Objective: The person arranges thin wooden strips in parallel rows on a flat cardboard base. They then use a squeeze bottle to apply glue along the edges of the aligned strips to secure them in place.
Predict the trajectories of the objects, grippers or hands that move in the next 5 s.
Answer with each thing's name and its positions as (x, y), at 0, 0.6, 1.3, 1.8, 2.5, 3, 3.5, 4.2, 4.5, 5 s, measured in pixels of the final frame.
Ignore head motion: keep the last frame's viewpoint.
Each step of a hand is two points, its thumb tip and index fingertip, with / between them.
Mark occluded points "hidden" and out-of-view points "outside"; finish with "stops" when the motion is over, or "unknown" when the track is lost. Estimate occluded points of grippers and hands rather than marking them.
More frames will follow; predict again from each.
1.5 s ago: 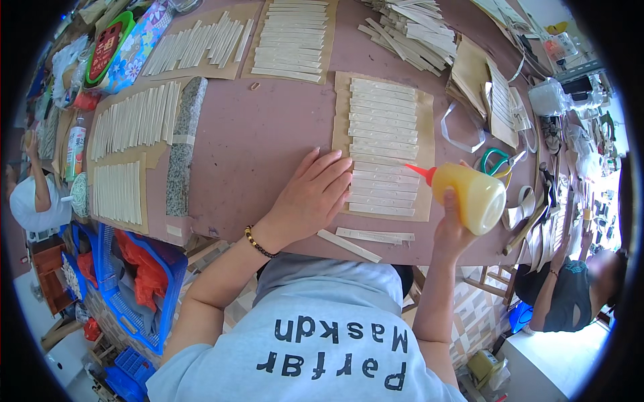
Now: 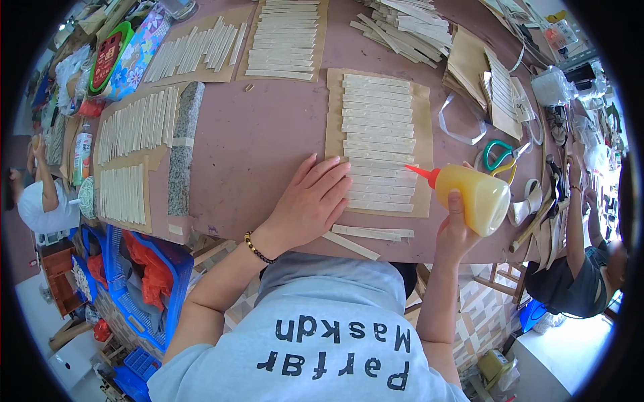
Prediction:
yellow glue squeeze bottle with red nozzle: (470, 195) (432, 183) (427, 184) (463, 196) (439, 188) (487, 208) (476, 207) (432, 194) (422, 193) (426, 199)
right hand: (449, 188)/(474, 170) (399, 180)/(427, 153) (394, 183)/(423, 154) (438, 190)/(465, 169) (406, 184)/(442, 158) (466, 198)/(489, 181) (453, 200)/(477, 181) (394, 193)/(429, 162) (382, 194)/(417, 161) (388, 198)/(425, 165)

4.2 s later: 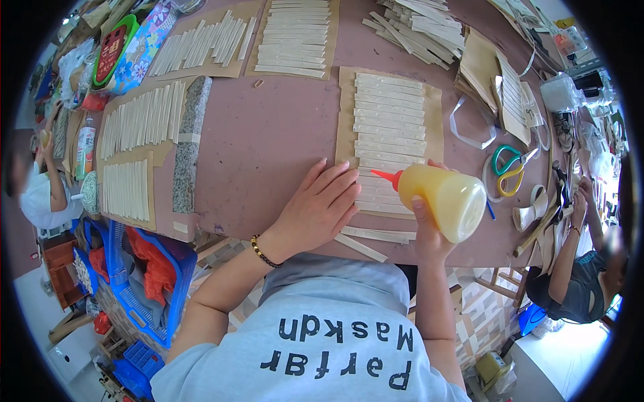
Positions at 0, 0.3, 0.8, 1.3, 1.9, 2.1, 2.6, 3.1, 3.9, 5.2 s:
yellow glue squeeze bottle with red nozzle: (442, 198) (432, 197) (436, 203) (475, 213) (458, 207) (451, 206) (495, 223) (479, 212) (486, 219) (436, 205)
right hand: (404, 196)/(440, 166) (392, 197)/(428, 164) (398, 200)/(436, 169) (446, 205)/(477, 184) (425, 201)/(462, 177) (417, 201)/(456, 174) (475, 217)/(502, 196) (454, 205)/(479, 185) (464, 211)/(489, 193) (397, 206)/(434, 173)

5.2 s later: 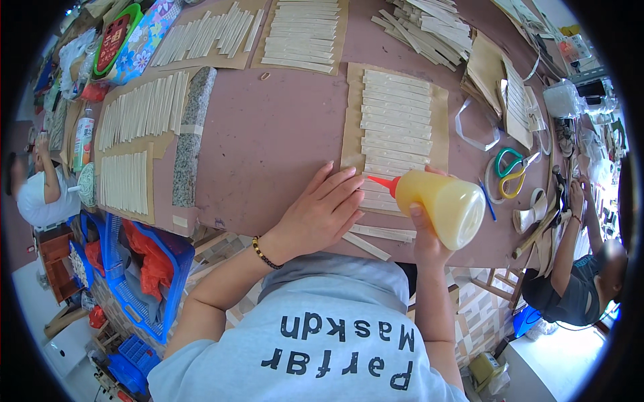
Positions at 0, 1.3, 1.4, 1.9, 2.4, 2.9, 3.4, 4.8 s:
yellow glue squeeze bottle with red nozzle: (441, 205) (460, 215) (466, 216) (478, 223) (486, 225) (499, 235) (484, 229) (455, 223)
right hand: (402, 204)/(440, 173) (426, 209)/(462, 185) (432, 210)/(467, 185) (452, 215)/(481, 194) (465, 218)/(489, 198) (482, 228)/(505, 209) (465, 222)/(490, 203) (422, 220)/(458, 192)

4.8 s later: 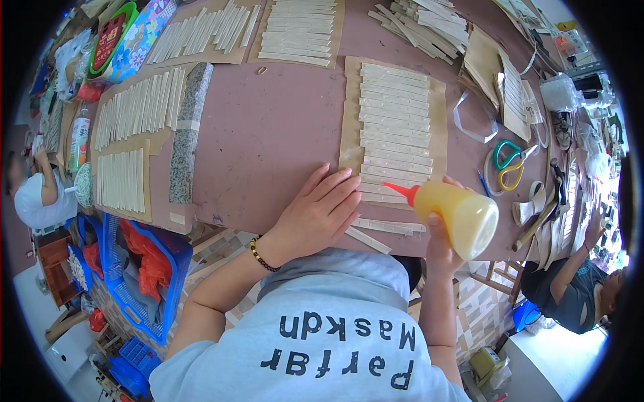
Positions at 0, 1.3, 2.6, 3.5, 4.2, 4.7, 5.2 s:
yellow glue squeeze bottle with red nozzle: (456, 215) (484, 222) (448, 217) (437, 216) (469, 231) (466, 228) (456, 224)
right hand: (423, 212)/(458, 184) (460, 214)/(488, 195) (415, 214)/(450, 186) (400, 216)/(442, 183) (445, 225)/(477, 202) (439, 223)/(474, 201) (427, 219)/(465, 192)

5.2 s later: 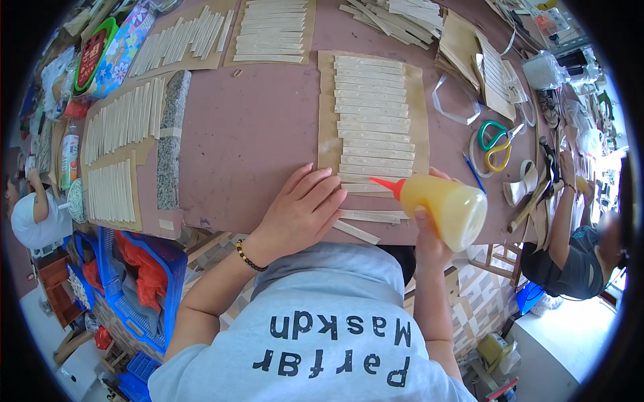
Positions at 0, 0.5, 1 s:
yellow glue squeeze bottle with red nozzle: (444, 208) (480, 218) (473, 220)
right hand: (413, 205)/(450, 175) (464, 215)/(488, 192) (452, 216)/(480, 194)

